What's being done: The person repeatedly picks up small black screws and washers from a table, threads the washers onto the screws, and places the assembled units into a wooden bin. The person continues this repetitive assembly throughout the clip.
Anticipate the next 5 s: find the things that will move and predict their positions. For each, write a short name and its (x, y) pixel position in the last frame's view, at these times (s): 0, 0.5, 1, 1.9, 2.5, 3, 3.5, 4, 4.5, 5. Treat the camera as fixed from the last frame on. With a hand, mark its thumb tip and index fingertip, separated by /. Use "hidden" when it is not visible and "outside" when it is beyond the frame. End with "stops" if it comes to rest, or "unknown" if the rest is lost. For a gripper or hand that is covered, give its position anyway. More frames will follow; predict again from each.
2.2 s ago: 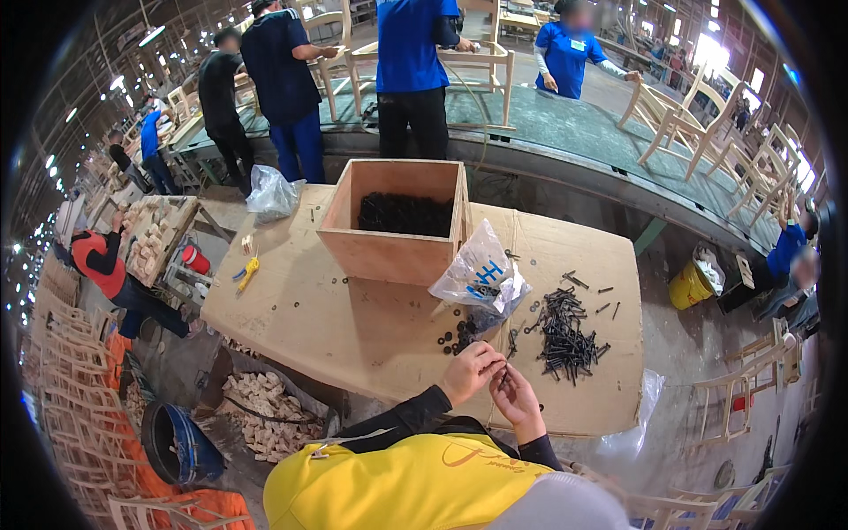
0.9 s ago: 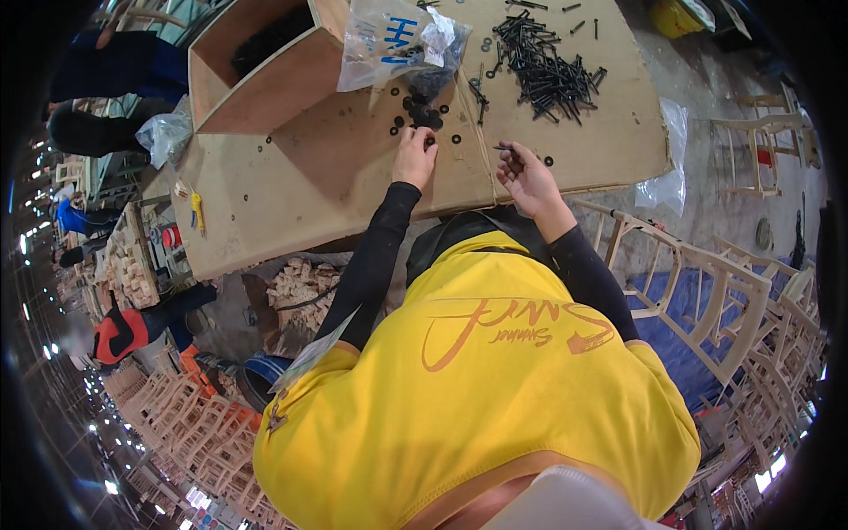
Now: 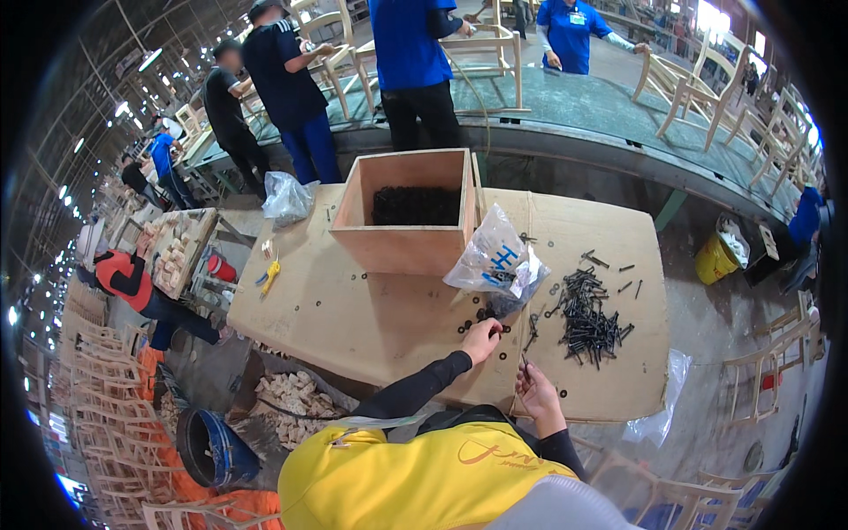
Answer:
handful of black screws: hidden hidden hidden hidden hidden (595, 328) (571, 346) (545, 351) (537, 359) (540, 364)
left hand: (499, 335)/(502, 330) (518, 348)/(522, 346) (525, 353)/(525, 349) (496, 342)/(499, 340) (513, 357)/(515, 357) (514, 355)/(516, 355) (503, 341)/(507, 340) (529, 330)/(532, 326) (520, 349)/(520, 344) (431, 201)/(428, 185)
right hand: (533, 366)/(528, 360) (527, 363)/(523, 358) (532, 363)/(530, 354) (573, 361)/(576, 343) (574, 343)/(577, 344) (609, 319)/(602, 321) (578, 330)/(573, 330) (534, 350)/(530, 346) (528, 355)/(521, 353) (538, 357)/(534, 351)

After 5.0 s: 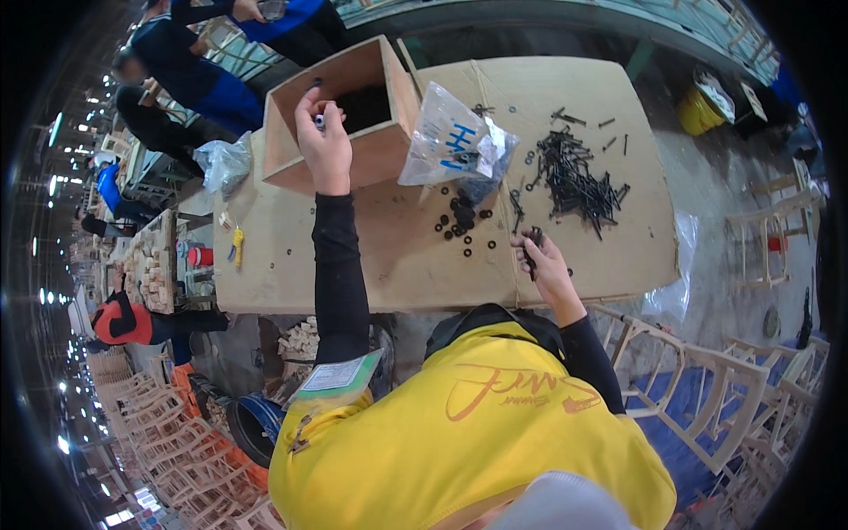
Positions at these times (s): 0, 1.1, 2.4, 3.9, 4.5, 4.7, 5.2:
handful of black screws: (533, 248) (531, 248) (510, 249) (521, 270) (515, 263) (521, 262) (536, 263)
left hand: (343, 108)/(333, 93) (518, 250)/(522, 241) (475, 240)/(481, 235) (503, 250)/(512, 237) (483, 210)/(476, 207) (478, 201)/(470, 199) (442, 189)/(437, 177)
right hand: (528, 240)/(522, 234) (537, 233)/(523, 231) (509, 228)/(496, 229) (518, 235)/(518, 251) (518, 240)/(503, 232) (527, 240)/(512, 232) (536, 239)/(531, 246)

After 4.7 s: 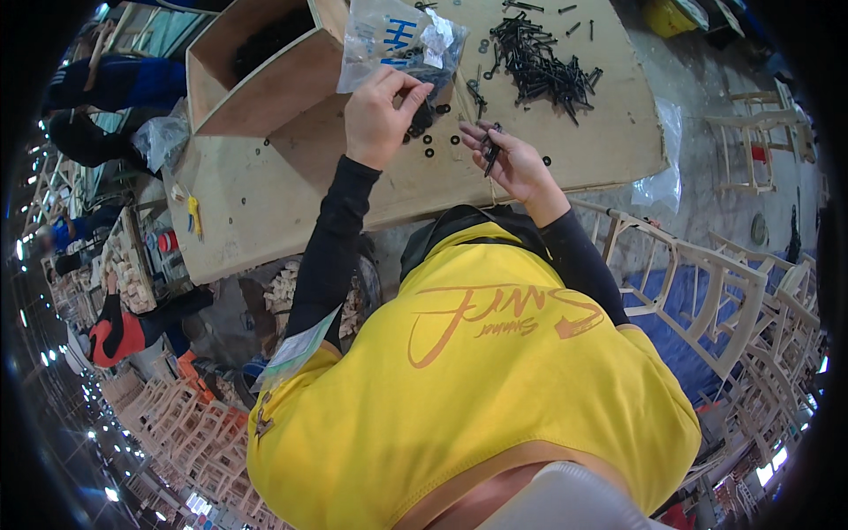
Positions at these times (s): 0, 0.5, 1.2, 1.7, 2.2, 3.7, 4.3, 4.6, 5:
handful of black screws: (490, 154) (507, 152) (494, 154) (487, 152) (483, 151) hidden hidden hidden hidden
black screw: hidden (499, 130) (478, 134) (470, 127) (470, 129) (463, 125) hidden hidden hidden
left hand: (427, 87)/(418, 87) (385, 86)/(378, 75) (424, 115)/(429, 113) (458, 123)/(466, 117) (461, 123)/(459, 115) (458, 121)/(457, 114) (327, 49)/(337, 35) (470, 138)/(480, 132) (461, 137)/(472, 126)
right hand: (493, 128)/(475, 122) (504, 126)/(499, 134) (492, 134)/(483, 132) (487, 131)/(476, 131) (484, 130)/(474, 131) (464, 132)/(455, 127) (497, 131)/(489, 119) stops

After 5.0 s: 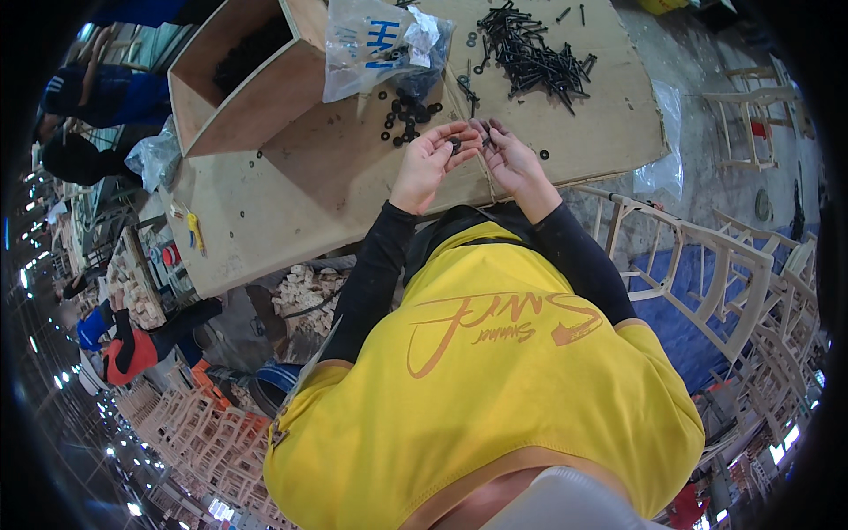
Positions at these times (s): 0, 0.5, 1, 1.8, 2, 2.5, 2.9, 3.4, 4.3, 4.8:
black screw: hidden hidden hidden (481, 103) (456, 121) (459, 123) (453, 137) (243, 38) hidden hidden
black screw: hidden hidden hidden hidden hidden hidden hidden (469, 136) (469, 137) (450, 134)
black washer: hidden hidden hidden hidden hidden hidden hidden hidden (410, 130) (440, 128)
left hand: (454, 138)/(465, 125) (475, 145)/(476, 129) (418, 98)/(417, 94) (419, 133)/(415, 117) (445, 106)/(439, 91) (445, 114)/(446, 104) (446, 131)/(449, 124) (283, 59)/(265, 51) (406, 128)/(407, 121) (435, 124)/(442, 114)
right hand: (495, 129)/(487, 119) (488, 129)/(478, 121) (473, 128)/(463, 125) (485, 113)/(488, 107) (466, 128)/(462, 122) (465, 129)/(461, 123) (459, 141)/(453, 137) (477, 141)/(469, 128) (479, 138)/(473, 131) (462, 137)/(456, 129)

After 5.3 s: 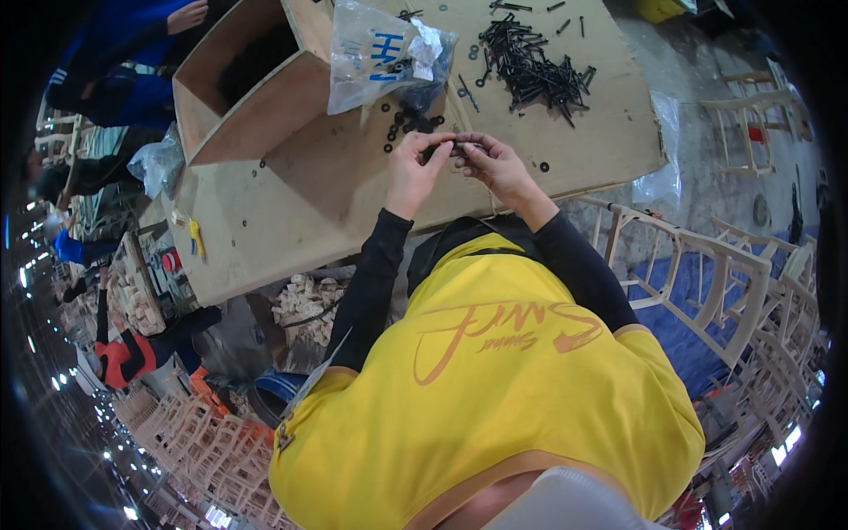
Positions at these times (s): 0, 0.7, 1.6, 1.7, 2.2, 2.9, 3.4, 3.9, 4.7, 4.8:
black washer: hidden hidden (424, 161) (424, 158) (430, 158) (437, 142) (475, 101) (475, 112) hidden hidden
handful of black screws: hidden hidden hidden hidden hidden (543, 86) (508, 119) (488, 138) (479, 141) (479, 142)
left hand: (449, 147)/(449, 138) (243, 84)/(234, 68) (427, 162)/(428, 150) (424, 159)/(426, 147) (430, 159)/(430, 146) (433, 142)/(438, 135) (472, 101)/(474, 93) (472, 111)/(467, 104) (192, 55)/(190, 62) (227, 59)/(226, 53)
right hand: (471, 145)/(459, 138) (532, 89)/(528, 82) (494, 45)/(499, 32) (500, 62)/(505, 44) (515, 68)/(517, 55) (549, 68)/(538, 68) (507, 94)/(505, 105) (487, 113)/(476, 122) (478, 120)/(469, 128) (483, 116)/(472, 128)

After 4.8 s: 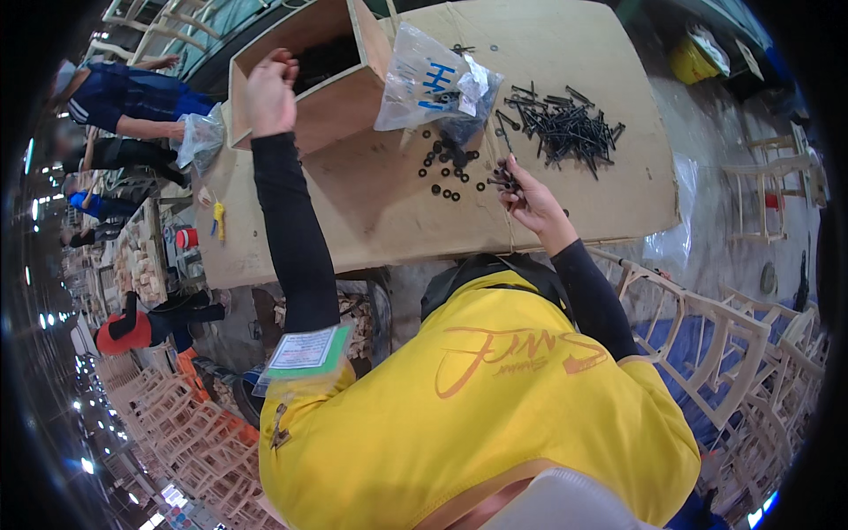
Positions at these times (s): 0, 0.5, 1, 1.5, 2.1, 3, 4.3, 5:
handful of black screws: (507, 182) (493, 184) (495, 184) (511, 179) (501, 191) (522, 201) (519, 186) (528, 197)
left hand: (289, 57)/(288, 52) (478, 149)/(483, 141) (481, 164)/(484, 156) (395, 77)/(393, 63) (488, 140)/(492, 127) (490, 139)/(493, 145) (441, 146)/(441, 139) (463, 184)/(460, 177)
right hand: (514, 158)/(502, 168) (487, 170)/(482, 168) (486, 173)/(484, 170) (512, 158)/(499, 159) (498, 158)/(482, 162) (496, 159)/(479, 166) (516, 166)/(510, 166) (524, 173)/(519, 176)

